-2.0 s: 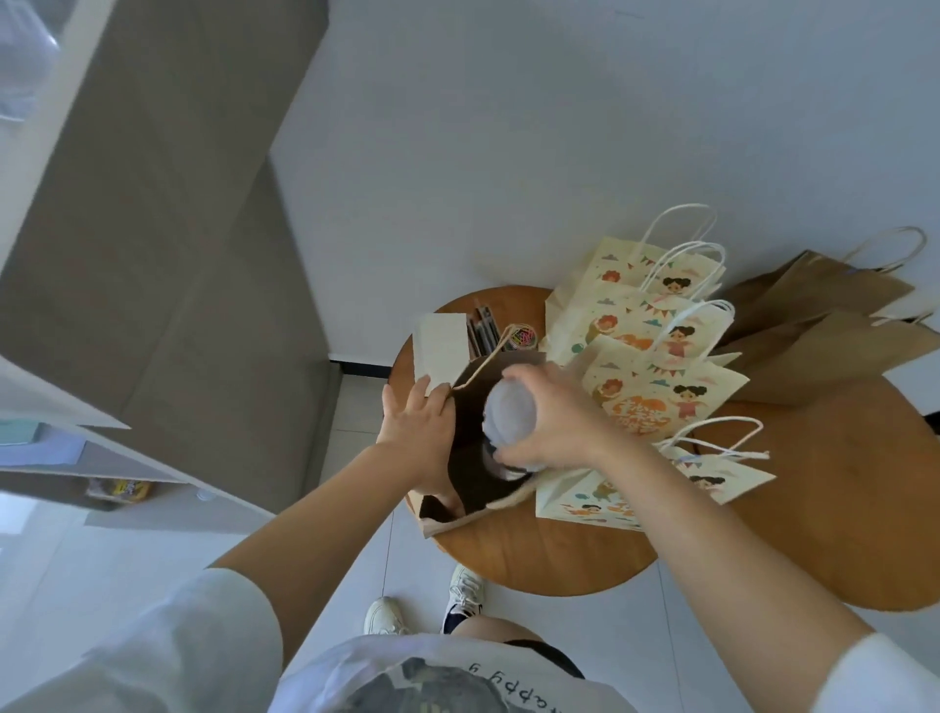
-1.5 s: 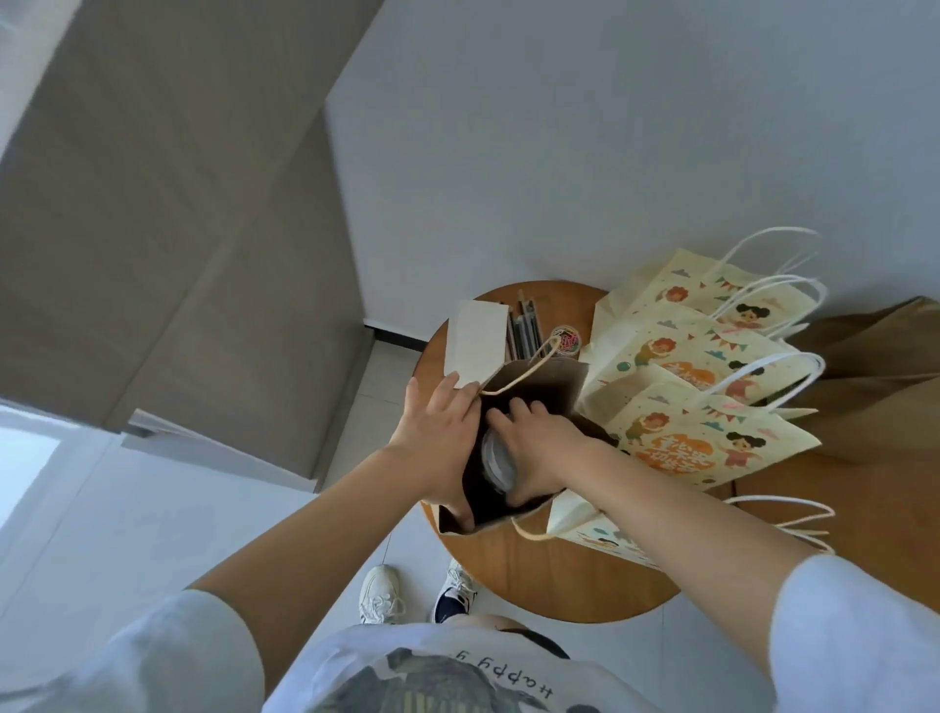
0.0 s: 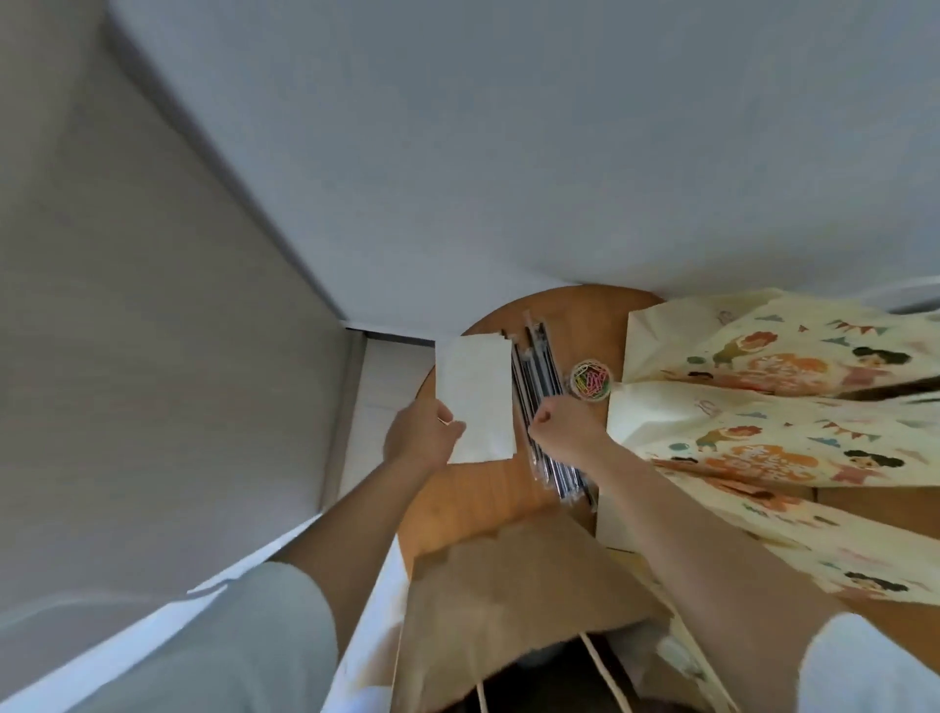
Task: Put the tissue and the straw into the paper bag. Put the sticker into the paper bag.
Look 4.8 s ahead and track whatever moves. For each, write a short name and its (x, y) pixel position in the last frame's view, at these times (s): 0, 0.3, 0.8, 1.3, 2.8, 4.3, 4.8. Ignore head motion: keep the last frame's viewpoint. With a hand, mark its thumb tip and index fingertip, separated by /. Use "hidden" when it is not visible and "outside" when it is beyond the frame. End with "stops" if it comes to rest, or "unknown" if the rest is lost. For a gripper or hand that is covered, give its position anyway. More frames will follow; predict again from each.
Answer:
brown paper bag: (521, 617) (521, 617) (521, 617) (521, 617) (525, 594) (520, 597) (519, 599)
white tissue: (476, 395) (478, 393) (482, 391) (505, 374) outside hidden hidden
wrapped black straw: hidden hidden hidden (520, 362) outside hidden hidden
left hand: (463, 418)/(453, 420) (479, 395)/(447, 378) (476, 389)/(467, 388) (512, 363)/(513, 351) outside/(486, 703) (427, 703)/(476, 661) (439, 601)/(468, 595)
right hand: (547, 428)/(541, 439) (527, 418)/(526, 419) (520, 427)/(523, 437) (509, 395)/(523, 403) outside (674, 672)/(616, 582) (657, 608)/(654, 638)

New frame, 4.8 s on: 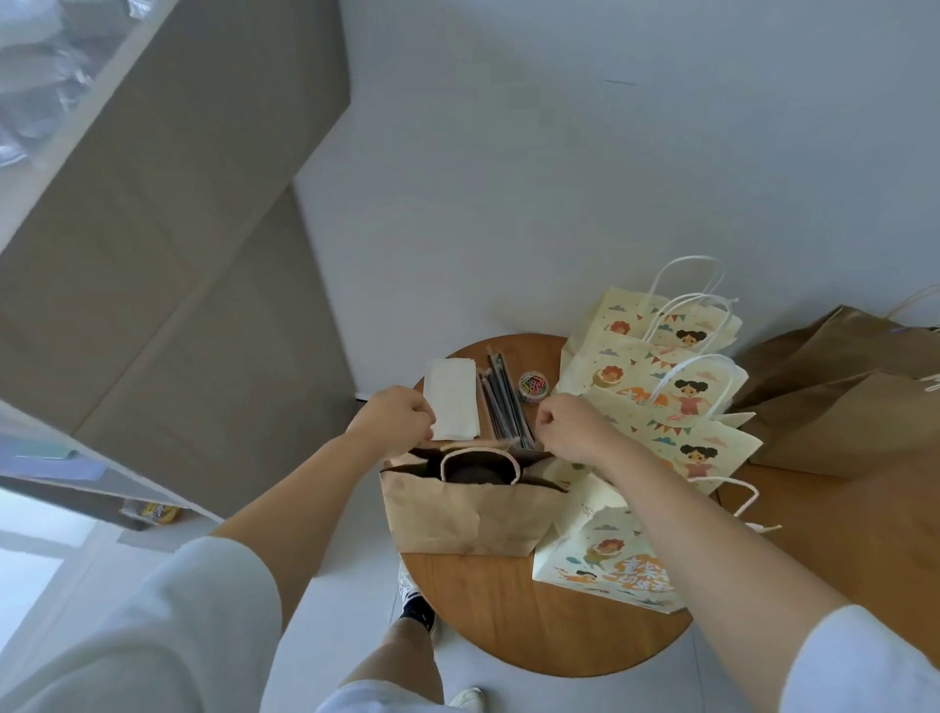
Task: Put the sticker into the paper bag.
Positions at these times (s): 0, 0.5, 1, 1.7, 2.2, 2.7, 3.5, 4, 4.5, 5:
brown paper bag: (473, 503) (473, 503) (473, 503) (473, 503) (473, 503) (468, 505) (467, 508) (464, 507) (463, 506) (445, 575)
yellow paper clip: hidden hidden hidden (507, 360) (539, 405) (494, 464) (489, 454) (485, 461) hidden hidden
left hand: (414, 419)/(432, 424) (476, 374)/(474, 390) (484, 382)/(482, 396) (480, 375)/(484, 388) (413, 433)/(438, 418) (482, 454)/(477, 444) (486, 447)/(472, 462) (481, 446)/(469, 456) (456, 459)/(440, 464) (450, 562)/(438, 562)
right hand: (543, 425)/(541, 438) (532, 382)/(525, 383) (533, 387)/(531, 388) (511, 361)/(504, 362) (540, 408)/(538, 404) (494, 462)/(491, 466) (491, 442)/(488, 441) (488, 452)/(490, 458) (511, 500)/(504, 479) (533, 567)/(543, 567)

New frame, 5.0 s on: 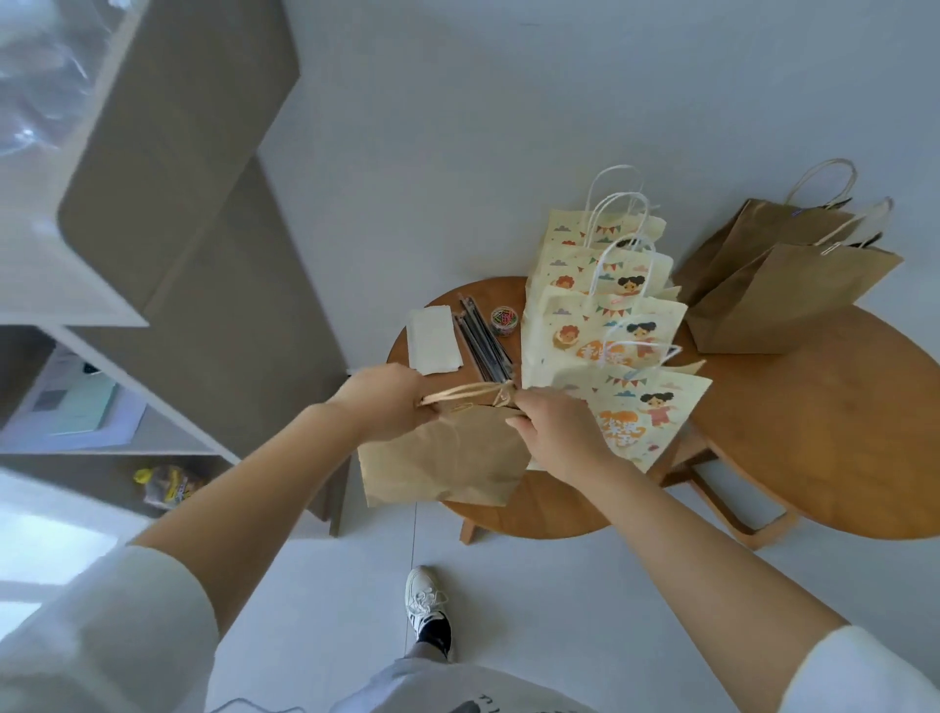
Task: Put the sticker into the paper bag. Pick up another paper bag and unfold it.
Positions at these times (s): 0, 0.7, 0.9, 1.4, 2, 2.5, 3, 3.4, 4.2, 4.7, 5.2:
brown paper bag: (444, 448) (709, 530) (789, 504) (829, 395) (790, 358) (803, 359) (820, 354) stops
yellow paper clip: hidden hidden hidden (900, 340) (886, 322) (877, 310) hidden hidden hidden hidden hidden
left hand: (442, 407)/(433, 414) (777, 500)/(766, 490) (861, 458)/(851, 453) (859, 328)/(833, 333) (823, 292)/(801, 306) (827, 302)/(808, 291) (825, 429)/(785, 385) (560, 567)/(492, 512) outside outside outside
right hand: (508, 407)/(517, 409) (849, 531)/(862, 537) (939, 485)/outside outside (890, 293)/(889, 301) (917, 312)/(909, 302) (888, 409)/(857, 384) (627, 520)/(582, 472) outside outside outside

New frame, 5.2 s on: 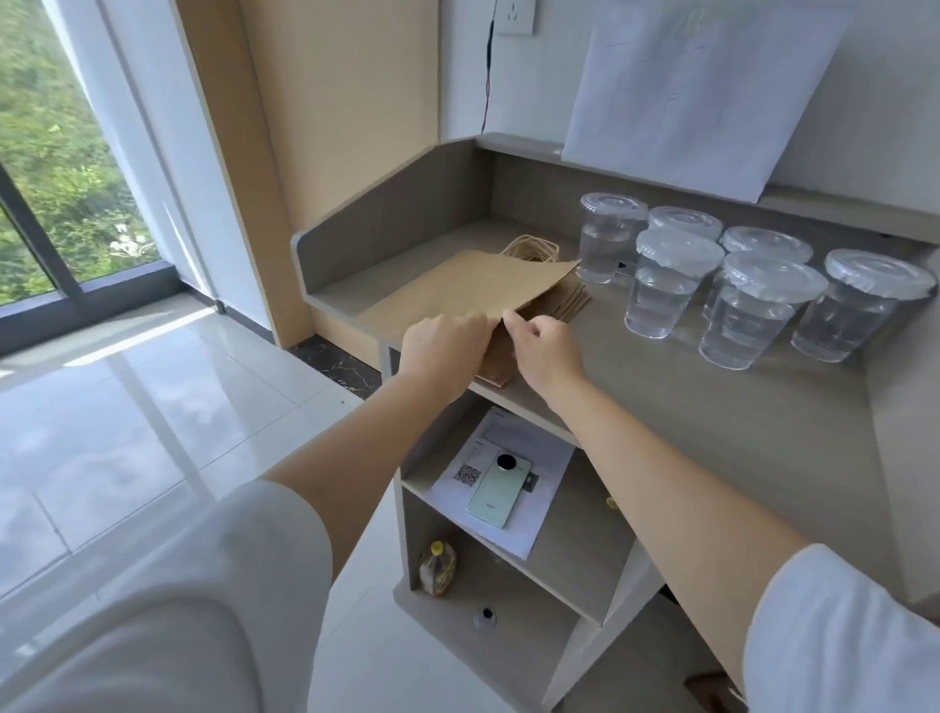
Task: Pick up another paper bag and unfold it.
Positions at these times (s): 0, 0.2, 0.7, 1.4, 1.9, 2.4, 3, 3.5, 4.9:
brown paper bag: (463, 294) (476, 299) (620, 435) outside outside outside outside outside outside
left hand: (473, 322)/(476, 322) (507, 353)/(500, 367) (582, 379)/(473, 279) outside outside outside outside outside outside/(916, 511)
right hand: (508, 310)/(513, 344) (515, 322)/(521, 306) (736, 500)/(711, 456) outside outside outside outside outside outside

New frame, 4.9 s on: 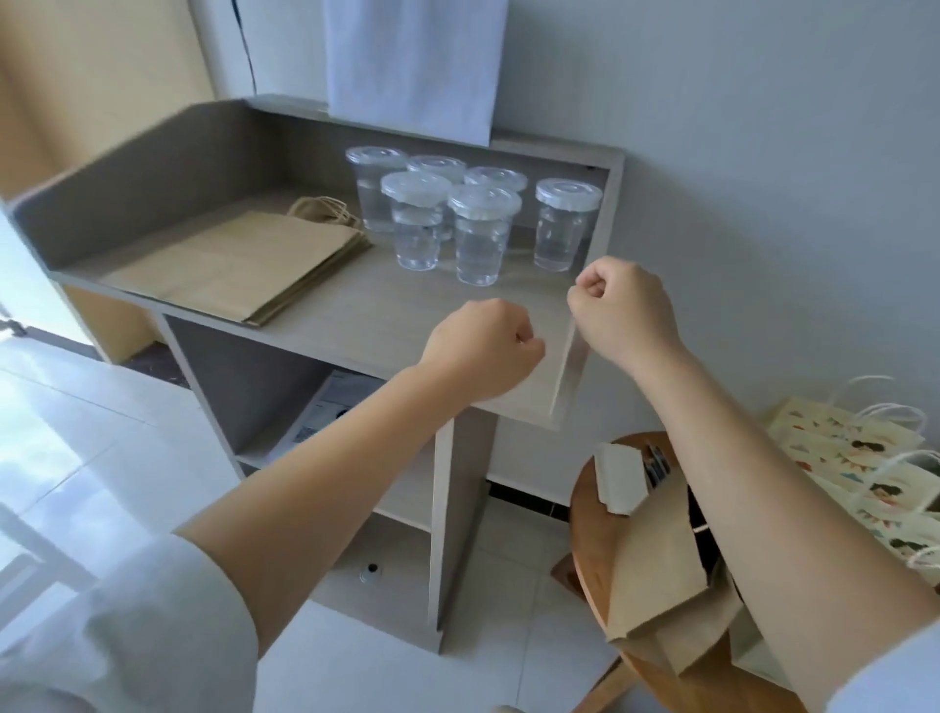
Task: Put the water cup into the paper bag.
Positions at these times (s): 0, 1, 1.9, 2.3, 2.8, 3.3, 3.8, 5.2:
brown paper bag: (673, 573) (673, 573) (673, 573) (669, 530) (652, 540) (660, 556) (656, 546) (679, 562)
clear lidded water cup: (482, 232) (474, 246) (656, 588) (837, 651) (855, 631) outside (756, 511) (704, 545)
left hand: (534, 332)/(527, 344) (496, 269)/(463, 240) (651, 673)/(650, 560) (725, 575)/(715, 557) (726, 573)/(693, 553) (690, 595)/(687, 514) (676, 547)/(666, 474) (668, 468)/(673, 480)
right hand: (578, 287)/(573, 287) (442, 223)/(478, 201) (616, 600)/(670, 496) (814, 669)/(846, 560) (840, 654)/(846, 553) outside (738, 515)/(763, 463) (753, 478)/(749, 488)

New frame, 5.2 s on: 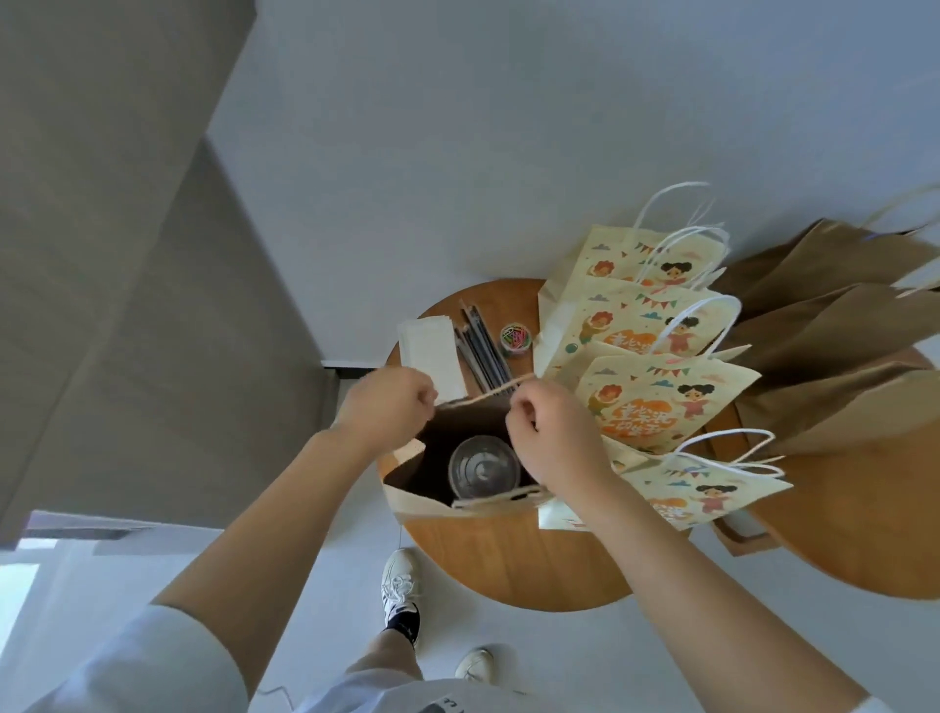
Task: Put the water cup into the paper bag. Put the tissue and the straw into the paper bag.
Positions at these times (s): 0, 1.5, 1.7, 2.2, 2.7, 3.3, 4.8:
brown paper bag: (463, 456) (463, 456) (463, 456) (463, 456) (463, 456) (463, 456) (476, 485)
white tissue: (430, 356) (430, 353) (431, 342) (457, 329) (505, 289) (589, 360) (466, 476)
wrapped black straw: hidden hidden hidden (490, 322) (574, 284) (588, 337) (473, 468)
left hand: (417, 399)/(429, 409) (448, 346)/(443, 351) (447, 332)/(445, 337) (443, 311)/(455, 309) (485, 263)/(494, 263) (596, 336)/(624, 330) (472, 511)/(420, 434)
right hand: (511, 397)/(510, 408) (482, 373)/(485, 379) (474, 343)/(470, 343) (467, 309)/(467, 323) (539, 264)/(539, 272) (599, 272)/(619, 245) (468, 458)/(506, 473)

